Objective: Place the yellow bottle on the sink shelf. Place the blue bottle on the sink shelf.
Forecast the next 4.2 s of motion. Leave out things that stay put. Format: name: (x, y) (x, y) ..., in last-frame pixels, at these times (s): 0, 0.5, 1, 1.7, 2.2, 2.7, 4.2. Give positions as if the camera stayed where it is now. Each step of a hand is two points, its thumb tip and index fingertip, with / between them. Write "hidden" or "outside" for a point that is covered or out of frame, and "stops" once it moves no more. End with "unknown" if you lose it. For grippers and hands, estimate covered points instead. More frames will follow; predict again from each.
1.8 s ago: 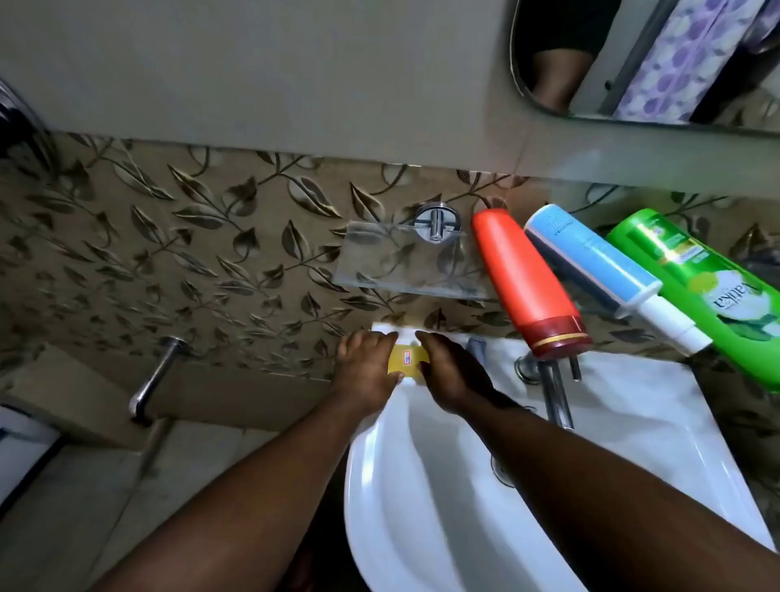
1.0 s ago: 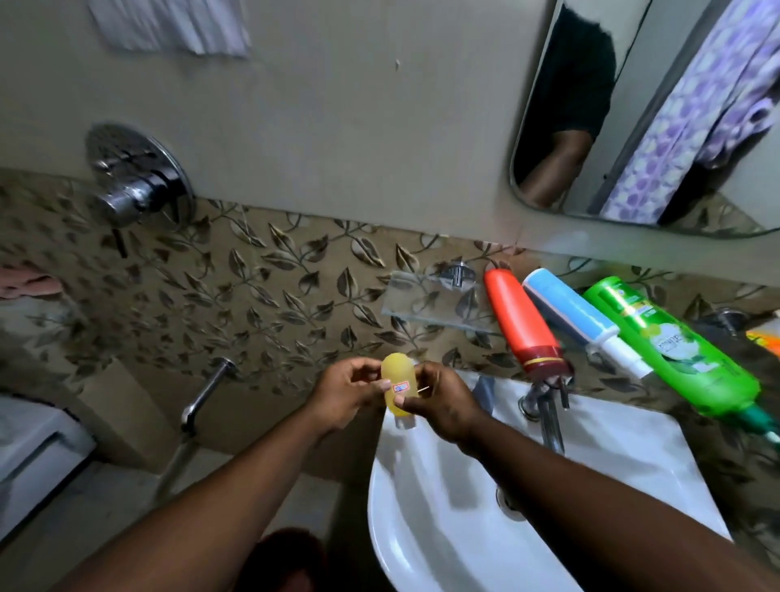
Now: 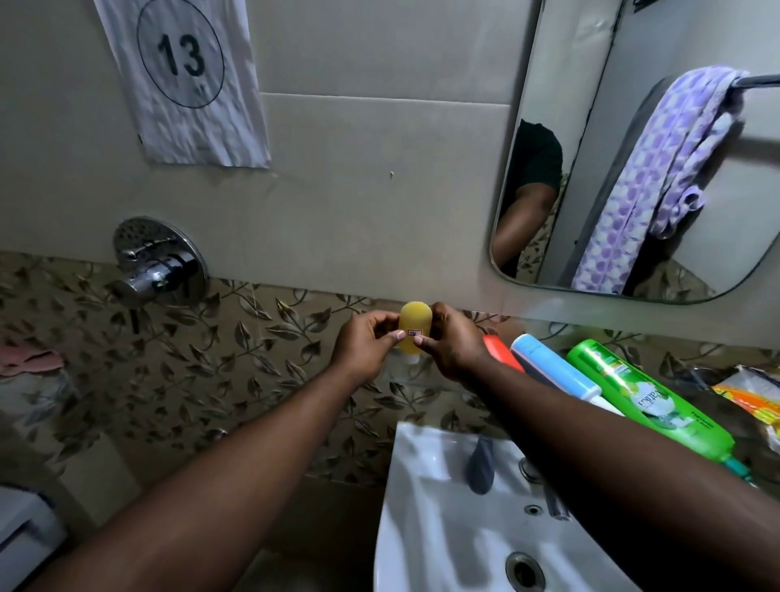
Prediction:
small gray-blue squeeze bottle: (480, 465) (480, 465) (480, 465) (483, 460) (469, 466) (452, 440) (498, 340)
left hand: (402, 334)/(403, 320) (383, 339)/(375, 308) (441, 484)/(446, 459) (472, 496)/(469, 460) (466, 467)/(462, 474) (432, 415)/(427, 441) (478, 317)/(481, 308)
right hand: (414, 341)/(423, 325) (450, 346)/(456, 301) (464, 490)/(453, 469) (486, 476)/(487, 464) (492, 472)/(483, 474) (456, 440)/(446, 435) (470, 341)/(486, 330)

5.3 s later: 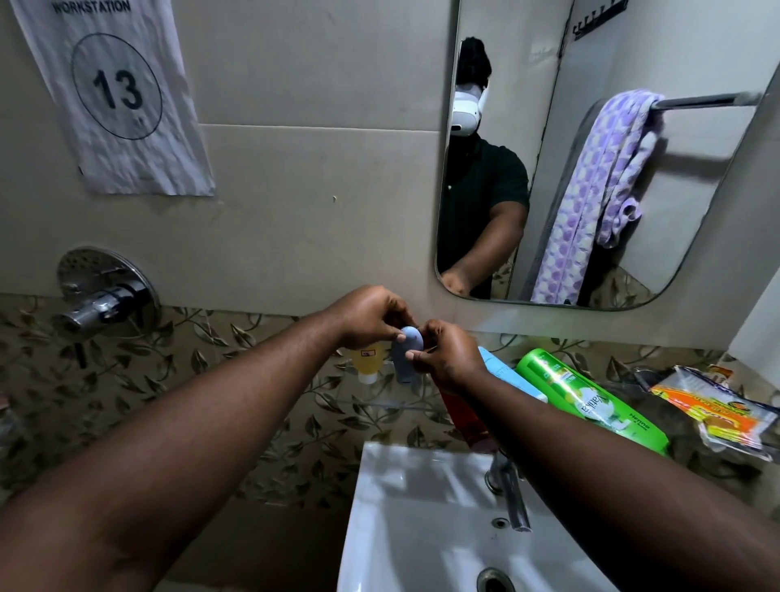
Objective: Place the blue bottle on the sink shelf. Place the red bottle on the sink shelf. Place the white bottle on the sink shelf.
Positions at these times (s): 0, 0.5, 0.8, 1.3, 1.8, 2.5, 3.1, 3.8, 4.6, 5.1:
red bottle: (464, 416) (464, 416) (461, 380) (464, 383) (471, 396) (464, 396) (457, 349) (454, 338) (458, 334) (469, 324)
light blue bottle with white pump: (512, 376) (512, 376) (512, 376) (512, 376) (512, 376) (512, 376) (512, 376) (512, 376) (511, 399) (518, 419)
left hand: (402, 339)/(413, 328) (439, 381)/(461, 359) (474, 435)/(490, 418) (481, 431)/(491, 418) (429, 391)/(474, 380) (504, 351)/(490, 333) (457, 309)/(482, 288) (455, 301)/(477, 279) (460, 299)/(480, 252) (490, 376)/(516, 367)
right hand: (406, 357)/(420, 351) (459, 345)/(464, 333) (485, 357)/(486, 348) (507, 366)/(500, 361) (467, 393)/(448, 368) (458, 393)/(459, 347) (450, 346)/(459, 304) (454, 343)/(458, 301) (485, 400)/(499, 359) (495, 397)/(508, 377)

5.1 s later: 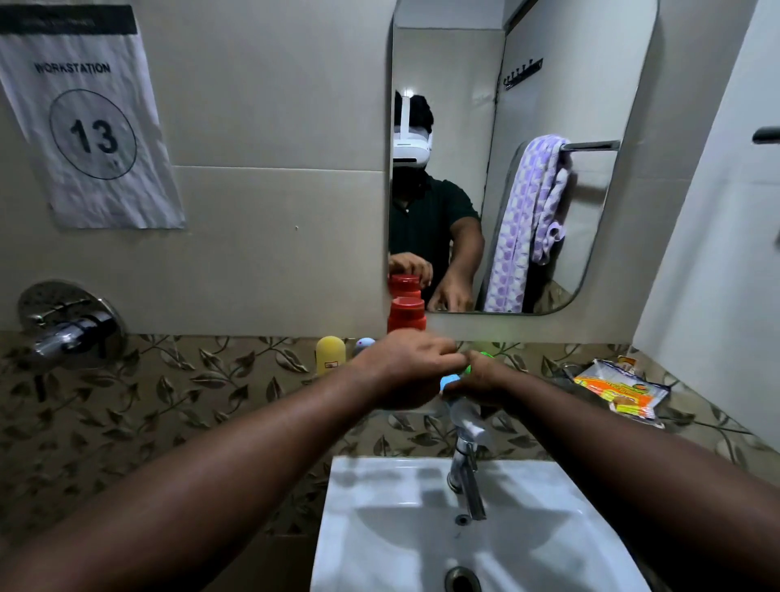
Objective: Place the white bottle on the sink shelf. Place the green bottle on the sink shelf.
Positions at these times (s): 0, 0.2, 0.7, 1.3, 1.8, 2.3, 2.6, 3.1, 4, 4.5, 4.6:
light blue bottle with white pump: (461, 409) (462, 399) (468, 374) (460, 355) (461, 348) stops
green pump bottle: (480, 359) (480, 359) (480, 359) (480, 359) (480, 359) (480, 359) (480, 359) (544, 397) (567, 398) (614, 360) (609, 352)
left hand: (434, 371)/(454, 362) (437, 394)/(461, 363) (468, 371)/(470, 350) (459, 346)/(457, 333) (460, 344)/(456, 322) (459, 345)/(452, 318) (461, 353)/(456, 327) (473, 398)/(483, 385) (517, 424)/(530, 394) (546, 385)/(549, 365) (542, 377)/(543, 359)
right hand: (444, 394)/(455, 377) (454, 383)/(452, 384) (473, 363)/(460, 368) (450, 364)/(457, 342) (454, 357)/(460, 335) (455, 357)/(459, 333) (462, 372)/(473, 333) (523, 391)/(532, 366) (536, 426)/(550, 402) (550, 354)/(548, 350) (546, 354)/(544, 347)

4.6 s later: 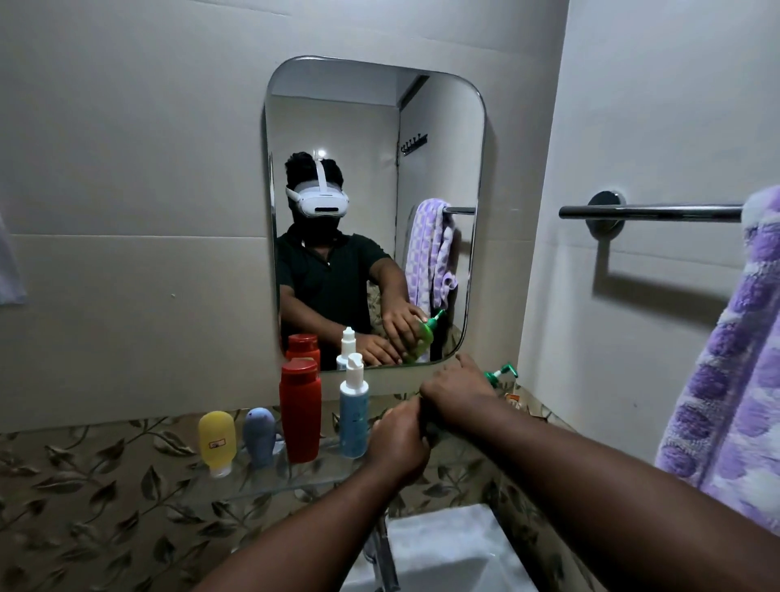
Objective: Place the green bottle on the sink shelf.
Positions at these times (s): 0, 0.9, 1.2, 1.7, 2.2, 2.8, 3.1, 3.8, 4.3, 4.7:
green pump bottle: (463, 405) (415, 390) (413, 387) (415, 385) (414, 385) (415, 386) (415, 386) (413, 388) (409, 394) (409, 394)
left hand: (433, 427)/(433, 409) (419, 414)/(408, 390) (415, 413)/(405, 393) (418, 410)/(406, 387) (416, 411)/(403, 391) (413, 419)/(402, 396) (413, 429)/(398, 401) (409, 449)/(391, 408) (412, 464)/(399, 425) (470, 441)/(468, 424)
right hand: (434, 403)/(434, 396) (420, 407)/(425, 396) (416, 403)/(417, 398) (418, 402)/(417, 394) (419, 404)/(418, 394) (416, 408)/(418, 397) (416, 409)/(419, 400) (421, 417)/(430, 404) (435, 414)/(449, 405) (465, 421)/(476, 411)

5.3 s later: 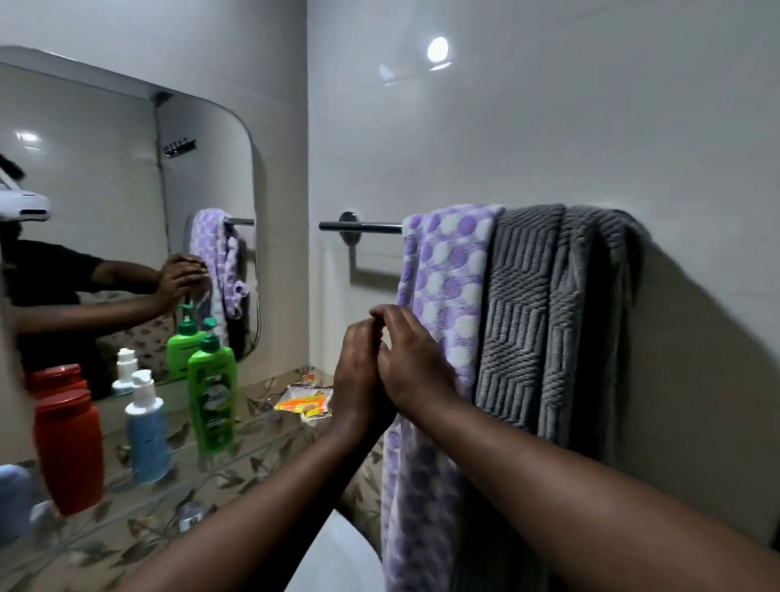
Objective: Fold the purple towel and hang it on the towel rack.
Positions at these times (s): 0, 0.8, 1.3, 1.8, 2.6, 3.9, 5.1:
purple and white dotted towel: (439, 366) (425, 401) (486, 340) (599, 477) outside outside outside
left hand: (394, 352)/(383, 323) (439, 289)/(424, 282) (446, 361)/(457, 358) (582, 290)/(576, 295) (638, 364)/(642, 351) outside outside
right hand: (383, 340)/(373, 309) (436, 285)/(471, 262) (487, 314)/(513, 308) outside/(758, 403) unknown

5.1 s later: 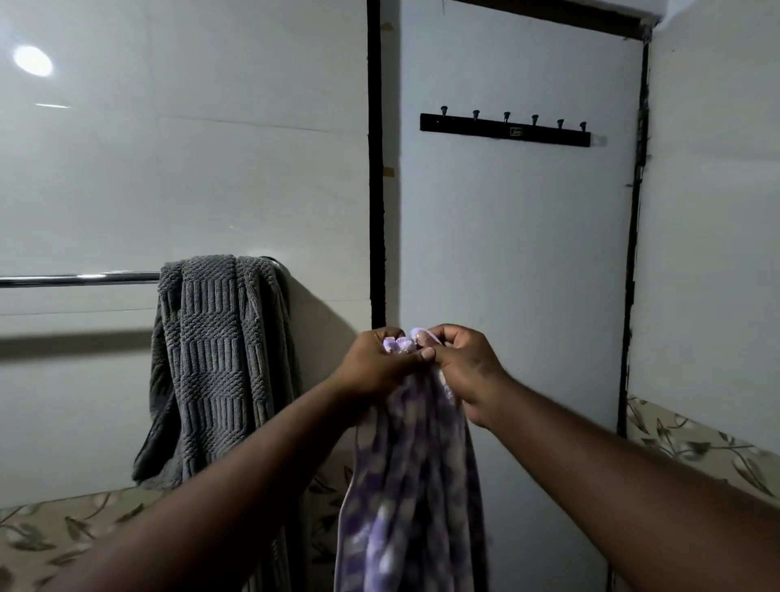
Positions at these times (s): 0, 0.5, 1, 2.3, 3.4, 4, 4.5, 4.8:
purple and white dotted towel: (411, 476) (376, 470) (381, 475) (388, 477) (380, 462) (364, 466) (362, 468) (379, 480)
left hand: (431, 355)/(400, 356) (378, 314)/(378, 322) (427, 348)/(400, 362) (427, 371)/(416, 352) (382, 338)/(362, 337) (385, 341)/(366, 352) (370, 356)/(355, 358) (418, 397)/(413, 359)
right hand: (416, 336)/(414, 350) (421, 396)/(413, 410) (401, 345)/(404, 353) (413, 347)/(418, 352) (427, 398)/(424, 398) (423, 377)/(429, 375) (400, 402)/(408, 393) (397, 361)/(405, 362)

